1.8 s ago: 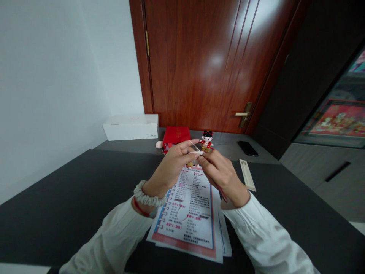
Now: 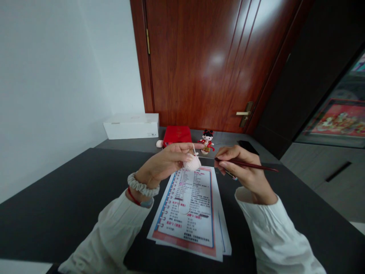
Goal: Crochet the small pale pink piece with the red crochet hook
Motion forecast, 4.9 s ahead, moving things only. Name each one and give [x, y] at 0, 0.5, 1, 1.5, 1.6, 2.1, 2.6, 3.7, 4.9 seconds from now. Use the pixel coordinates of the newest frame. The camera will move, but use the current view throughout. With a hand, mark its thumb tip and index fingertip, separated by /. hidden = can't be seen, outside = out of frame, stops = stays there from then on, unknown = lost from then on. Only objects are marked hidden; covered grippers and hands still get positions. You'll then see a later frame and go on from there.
red crochet hook: [242, 164] [239, 157] [241, 165] [224, 170] [220, 172] [220, 180] [241, 157] [242, 164] [233, 167]
small pale pink crochet piece: [193, 163] [194, 165] [196, 153] [199, 144] [200, 145] [195, 144] [197, 155] [193, 162] [196, 147]
left hand: [195, 160]/[205, 149] [197, 163]/[208, 153] [199, 151]/[204, 138] [200, 145]/[206, 132] [203, 147]/[206, 132] [199, 142]/[198, 127] [201, 152]/[201, 132] [194, 159]/[204, 147] [200, 145]/[200, 131]
right hand: [219, 165]/[221, 163] [224, 159]/[226, 162] [216, 157]/[217, 160] [206, 156]/[203, 158] [205, 159]/[199, 160] [203, 160]/[198, 164] [218, 153]/[222, 157] [219, 166]/[221, 164] [209, 156]/[211, 159]

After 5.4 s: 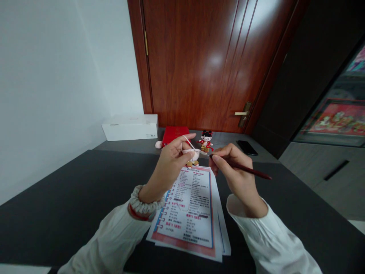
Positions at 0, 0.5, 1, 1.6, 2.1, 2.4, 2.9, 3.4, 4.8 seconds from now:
red crochet hook: [237, 166] [242, 167] [238, 171] [234, 174] [218, 186] [216, 190] [231, 157] [228, 169] [241, 169]
small pale pink crochet piece: [194, 155] [196, 158] [196, 158] [196, 157] [199, 153] [193, 151] [199, 161] [198, 155] [191, 170]
left hand: [197, 152]/[197, 135] [199, 154]/[199, 137] [199, 155]/[202, 140] [200, 154]/[201, 138] [203, 155]/[206, 142] [199, 150]/[196, 133] [203, 159]/[203, 139] [205, 152]/[204, 135] [196, 168]/[206, 158]
right hand: [214, 156]/[215, 162] [216, 159]/[219, 165] [213, 161]/[216, 166] [210, 165]/[212, 170] [203, 166]/[196, 166] [202, 168]/[198, 175] [215, 155]/[218, 160] [209, 161]/[211, 161] [220, 171]/[223, 170]

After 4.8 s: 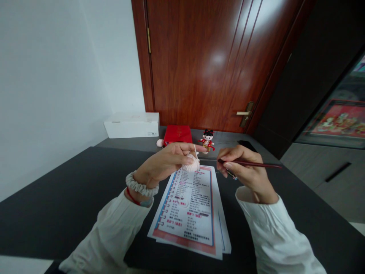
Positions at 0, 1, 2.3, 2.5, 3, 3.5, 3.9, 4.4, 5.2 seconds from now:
red crochet hook: [244, 163] [236, 166] [226, 177] [243, 164] [233, 151] [234, 162] [242, 163] [245, 168] [242, 163]
small pale pink crochet piece: [192, 164] [196, 149] [195, 146] [195, 149] [201, 155] [198, 153] [194, 159] [192, 167] [196, 151]
left hand: [197, 162]/[207, 153] [200, 146]/[202, 132] [200, 143]/[199, 127] [200, 148]/[202, 132] [205, 152]/[206, 133] [202, 150]/[205, 135] [198, 157]/[205, 145] [195, 165]/[206, 155] [201, 150]/[203, 137]
right hand: [222, 165]/[225, 164] [211, 154]/[212, 159] [208, 162]/[204, 167] [216, 155]/[218, 160] [217, 148]/[220, 155] [212, 157]/[213, 156] [219, 163]/[221, 161] [222, 171]/[226, 170] [215, 154]/[218, 159]

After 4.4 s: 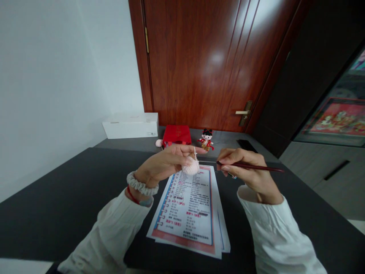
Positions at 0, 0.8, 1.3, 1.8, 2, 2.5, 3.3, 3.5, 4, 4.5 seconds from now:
red crochet hook: [245, 166] [242, 161] [226, 162] [216, 177] [226, 179] [239, 151] [237, 155] [243, 158] [245, 161] [235, 146]
small pale pink crochet piece: [191, 166] [195, 150] [199, 144] [201, 144] [195, 144] [196, 151] [197, 150] [195, 155] [193, 166] [203, 154]
left hand: [194, 164]/[206, 154] [200, 149]/[203, 135] [202, 144]/[205, 130] [205, 143]/[204, 128] [201, 142]/[198, 127] [200, 149]/[201, 134] [201, 147]/[202, 132] [199, 153]/[204, 137] [196, 163]/[207, 152] [211, 154]/[213, 134]
right hand: [221, 170]/[226, 169] [215, 153]/[218, 158] [206, 154]/[205, 155] [204, 157]/[197, 156] [208, 161]/[202, 166] [218, 147]/[222, 153] [217, 154]/[219, 153] [220, 156]/[222, 155] [225, 164]/[228, 161] [218, 143]/[220, 146]

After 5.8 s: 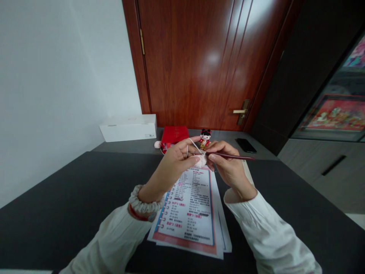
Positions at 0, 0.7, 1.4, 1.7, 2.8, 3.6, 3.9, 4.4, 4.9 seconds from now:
red crochet hook: [228, 156] [230, 151] [238, 155] [238, 160] [218, 185] [232, 161] [235, 164] [226, 155] [226, 153]
small pale pink crochet piece: [201, 161] [199, 159] [196, 159] [195, 157] [200, 153] [191, 155] [192, 158] [198, 160] [196, 158]
left hand: [203, 159]/[203, 138] [203, 155]/[201, 136] [198, 155]/[195, 134] [197, 153]/[194, 133] [202, 152]/[196, 135] [193, 152]/[188, 130] [193, 156]/[192, 134] [201, 159]/[201, 138] [201, 158]/[200, 135]
right hand: [209, 156]/[211, 155] [212, 150]/[214, 153] [216, 153]/[220, 157] [212, 155]/[216, 159] [201, 164]/[196, 166] [209, 157]/[210, 161] [210, 159]/[212, 164] [211, 152]/[217, 158] [210, 151]/[216, 156]

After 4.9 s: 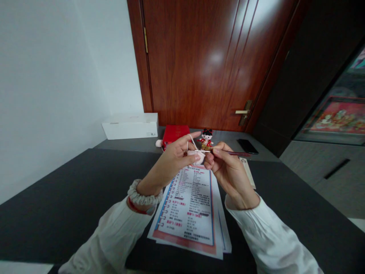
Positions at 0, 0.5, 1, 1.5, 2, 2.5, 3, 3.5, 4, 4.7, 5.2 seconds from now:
red crochet hook: [228, 152] [233, 156] [236, 163] [225, 158] [229, 150] [231, 156] [222, 182] [241, 163] [230, 157] [228, 155] [233, 155]
small pale pink crochet piece: [197, 157] [195, 161] [189, 168] [194, 170] [200, 158] [199, 161] [201, 154] [195, 165] [198, 163] [202, 160] [202, 162]
left hand: [203, 157]/[202, 134] [198, 160]/[203, 137] [192, 166]/[206, 146] [197, 168]/[210, 150] [207, 159]/[208, 140] [207, 161]/[201, 131] [209, 155]/[207, 134] [198, 166]/[205, 142] unknown
right hand: [213, 150]/[218, 155] [215, 154]/[221, 158] [215, 164]/[220, 165] [215, 158]/[220, 163] [215, 148]/[221, 154] [208, 153]/[211, 158] [204, 163]/[201, 163] [216, 162]/[219, 162] [214, 158]/[218, 160] [209, 153]/[209, 155] [214, 155]/[219, 158]

